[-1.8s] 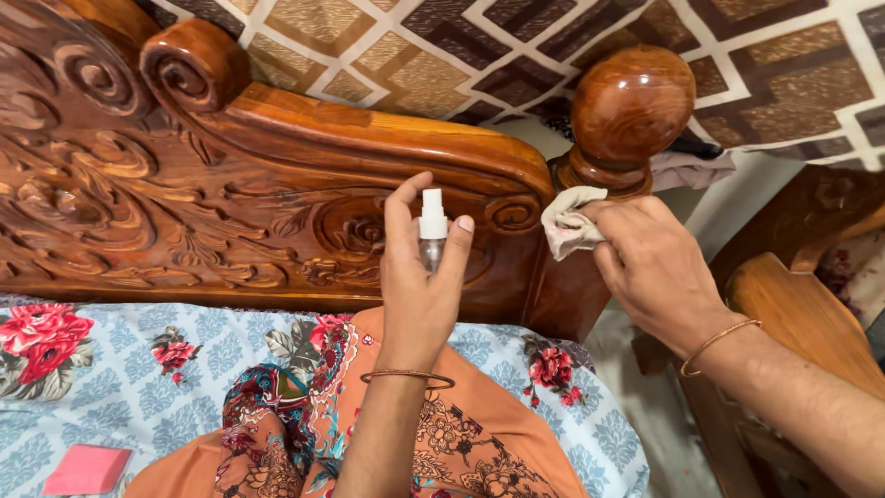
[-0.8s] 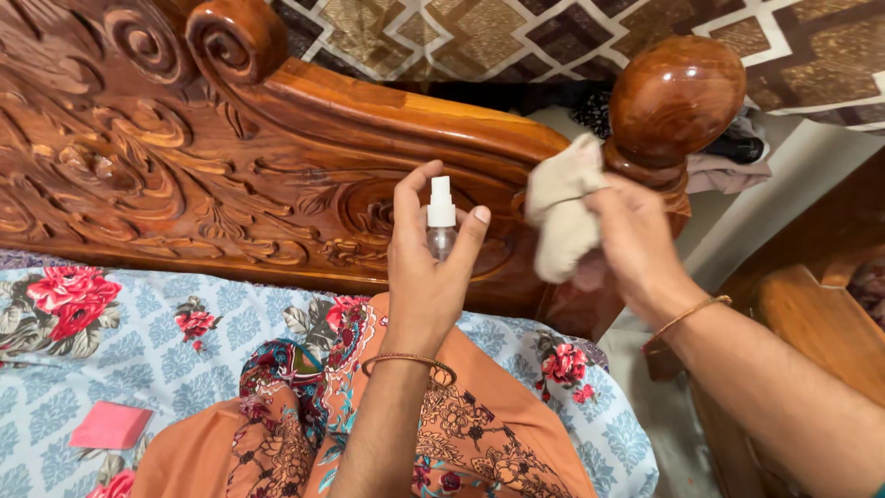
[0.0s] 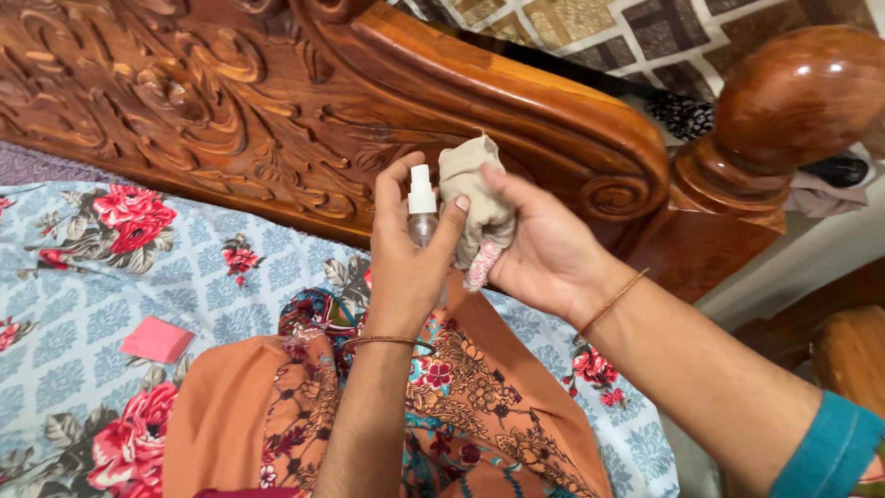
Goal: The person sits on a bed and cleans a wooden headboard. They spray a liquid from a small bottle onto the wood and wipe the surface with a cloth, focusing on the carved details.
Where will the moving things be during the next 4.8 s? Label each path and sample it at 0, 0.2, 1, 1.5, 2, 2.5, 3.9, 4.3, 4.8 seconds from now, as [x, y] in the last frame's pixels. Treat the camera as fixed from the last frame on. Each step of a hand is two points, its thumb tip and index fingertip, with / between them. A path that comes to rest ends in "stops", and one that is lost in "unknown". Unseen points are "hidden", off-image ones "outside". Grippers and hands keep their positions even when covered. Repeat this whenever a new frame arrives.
small clear spray bottle with white nozzle: [423, 221] [375, 228] [210, 229] [285, 204] [239, 228] [221, 238] [236, 242] [247, 251] [149, 241]
beige cleaning cloth: [474, 198] [438, 194] [354, 155] [421, 163] [347, 152] [318, 165] [290, 222] [294, 217] [106, 75]
left hand: [463, 203]/[422, 159] [404, 201]/[360, 159] [224, 198]/[169, 163] [296, 181]/[256, 142] [250, 201]/[211, 170] [231, 213]/[190, 183] [272, 205]/[210, 196] [261, 212]/[221, 203] [162, 210]/[89, 187]
right hand: [493, 165]/[448, 170] [448, 171]/[420, 176] [399, 174]/[351, 147] [468, 192]/[425, 153] [376, 180]/[336, 143] [342, 184]/[311, 166] [327, 207]/[325, 200] [309, 213]/[298, 214] [178, 97]/[125, 74]

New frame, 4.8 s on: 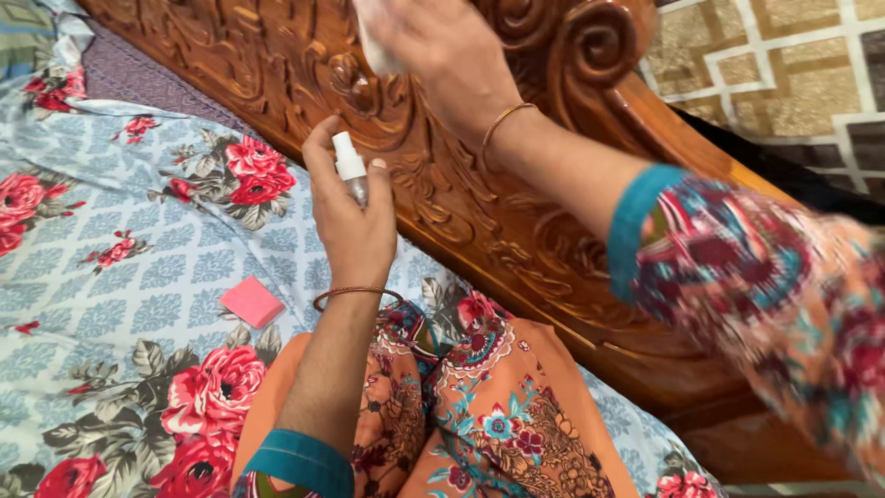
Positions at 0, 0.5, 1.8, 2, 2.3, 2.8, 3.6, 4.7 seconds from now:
small clear spray bottle with white nozzle: [354, 183] [360, 182] [377, 187] [374, 187] [381, 185] [377, 186] [387, 211] [436, 220]
beige cleaning cloth: [379, 30] [425, 94] [426, 98] [439, 110] [431, 109] [422, 88] [463, 142] [515, 256]
left hand: [376, 159]/[333, 119] [380, 164]/[345, 124] [398, 172]/[356, 124] [398, 171]/[355, 124] [405, 166]/[363, 120] [398, 170]/[358, 126] [411, 191]/[371, 150] [462, 205]/[425, 160]
right hand: [421, 68]/[393, 34] [457, 142]/[428, 109] [441, 140]/[431, 112] [459, 149]/[446, 120] [449, 147]/[432, 113] [437, 130]/[418, 97] [492, 187]/[473, 155] [516, 230]/[502, 231]

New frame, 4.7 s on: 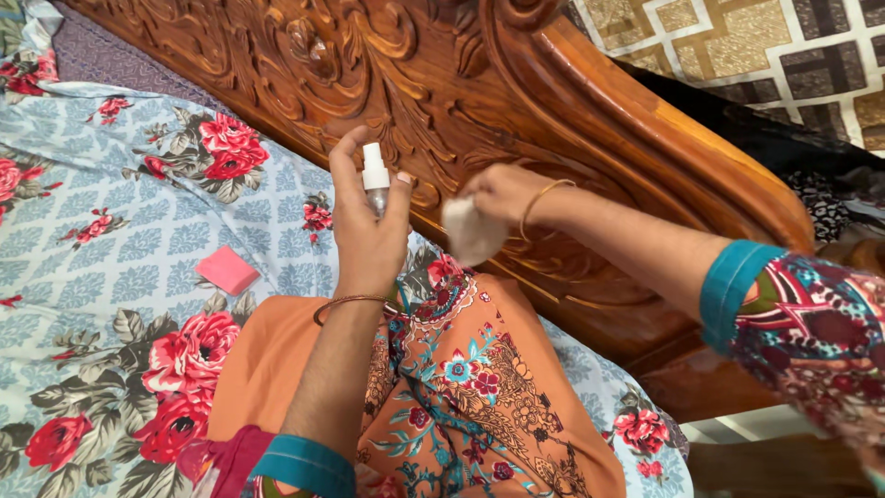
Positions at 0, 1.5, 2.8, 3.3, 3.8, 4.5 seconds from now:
small clear spray bottle with white nozzle: [378, 194] [308, 171] [291, 175] [287, 174] [287, 179] [310, 168]
beige cleaning cloth: [473, 230] [346, 67] [380, 160] [364, 95] [402, 150] [354, 104]
left hand: [402, 178]/[363, 133] [325, 147]/[285, 111] [306, 153]/[269, 116] [303, 152]/[270, 114] [303, 157]/[269, 123] [327, 144]/[294, 105]
right hand: [473, 204]/[461, 205] [364, 82]/[359, 72] [381, 168]/[386, 160] [369, 102]/[377, 99] [415, 167]/[414, 161] [366, 110]/[359, 107]

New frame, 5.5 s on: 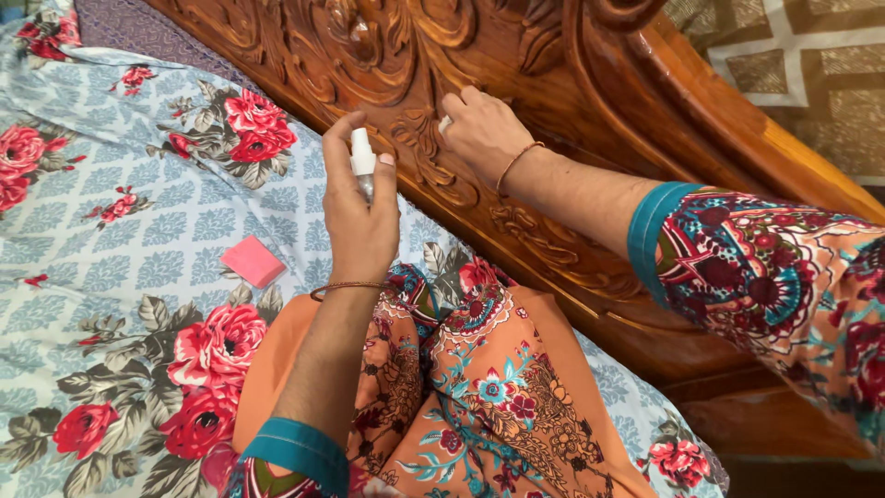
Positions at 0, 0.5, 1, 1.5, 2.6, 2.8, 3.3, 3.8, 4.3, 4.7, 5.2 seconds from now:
small clear spray bottle with white nozzle: [365, 178] [345, 188] [332, 186] [336, 171] [334, 195] [337, 197] [340, 202] [340, 188] [335, 181] [335, 173] [352, 190]
beige cleaning cloth: [445, 125] [438, 156] [412, 95] [411, 92] [419, 147] [420, 143] [422, 146] [385, 120] [402, 120] [423, 154] [448, 192]
left hand: [384, 156]/[360, 119] [365, 166]/[340, 131] [350, 163]/[325, 128] [351, 156]/[324, 118] [351, 172]/[327, 137] [354, 177]/[331, 143] [356, 184]/[335, 152] [356, 170]/[334, 136] [351, 158]/[323, 120] [352, 151]/[322, 111] [367, 166]/[345, 129]
right hand: [459, 142]/[461, 139] [448, 159]/[443, 155] [418, 108]/[424, 103] [424, 120]/[421, 105] [439, 153]/[439, 154] [446, 156]/[443, 153] [437, 157]/[439, 154] [409, 133]/[402, 130] [421, 133]/[419, 125] [422, 140]/[423, 135] [454, 189]/[457, 181]

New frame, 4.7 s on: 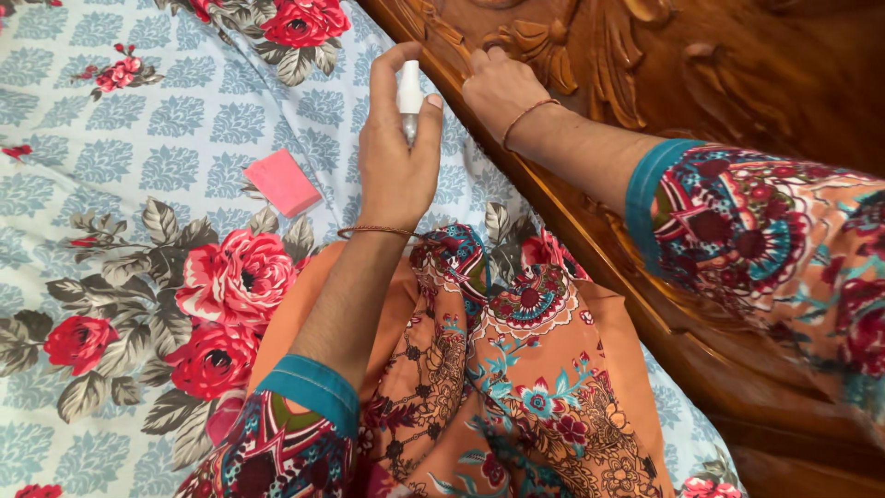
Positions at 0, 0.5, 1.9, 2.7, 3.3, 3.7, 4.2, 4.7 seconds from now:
small clear spray bottle with white nozzle: [409, 119] [423, 140] [612, 205] [604, 205] [588, 200] [562, 190] [553, 197] [488, 190]
beige cleaning cloth: [484, 115] [500, 161] [662, 202] [652, 228] [625, 224] [618, 208] [620, 193] [555, 168]
left hand: [432, 98]/[410, 47] [445, 117]/[428, 72] [669, 198]/[639, 139] [663, 195]/[628, 142] [652, 195]/[614, 133] [619, 175]/[576, 122] [615, 185]/[566, 138] [534, 168]/[495, 128]
right hand: [486, 100]/[488, 95] [507, 158]/[512, 151] [682, 192]/[661, 177] [688, 189]/[667, 185] [689, 182]/[631, 196] [684, 185]/[589, 211] [652, 200]/[624, 185] [570, 165]/[561, 160]

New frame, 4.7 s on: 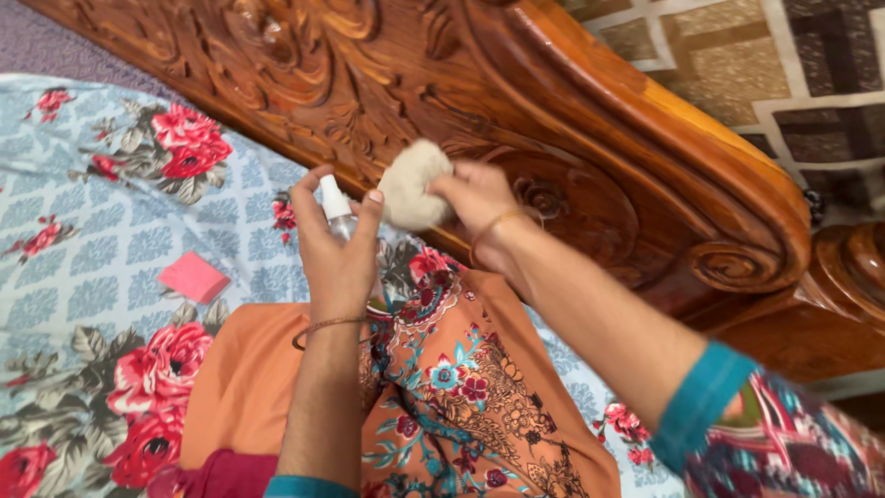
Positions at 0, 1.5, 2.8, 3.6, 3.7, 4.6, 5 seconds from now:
small clear spray bottle with white nozzle: [343, 225] [331, 222] [310, 220] [343, 219] [353, 215] [459, 206] [453, 199]
beige cleaning cloth: [415, 185] [512, 137] [399, 100] [469, 192] [481, 197] [531, 216] [517, 196]
left hand: [377, 195]/[332, 169] [359, 194]/[319, 162] [339, 192]/[298, 162] [375, 195]/[337, 163] [384, 193]/[347, 161] [499, 187]/[467, 141] [486, 176]/[453, 134]
right hand: [426, 180]/[419, 177] [524, 181]/[497, 148] [420, 146]/[406, 122] [482, 222]/[479, 216] [494, 231]/[491, 225] [586, 181]/[546, 195] [576, 197]/[545, 210]

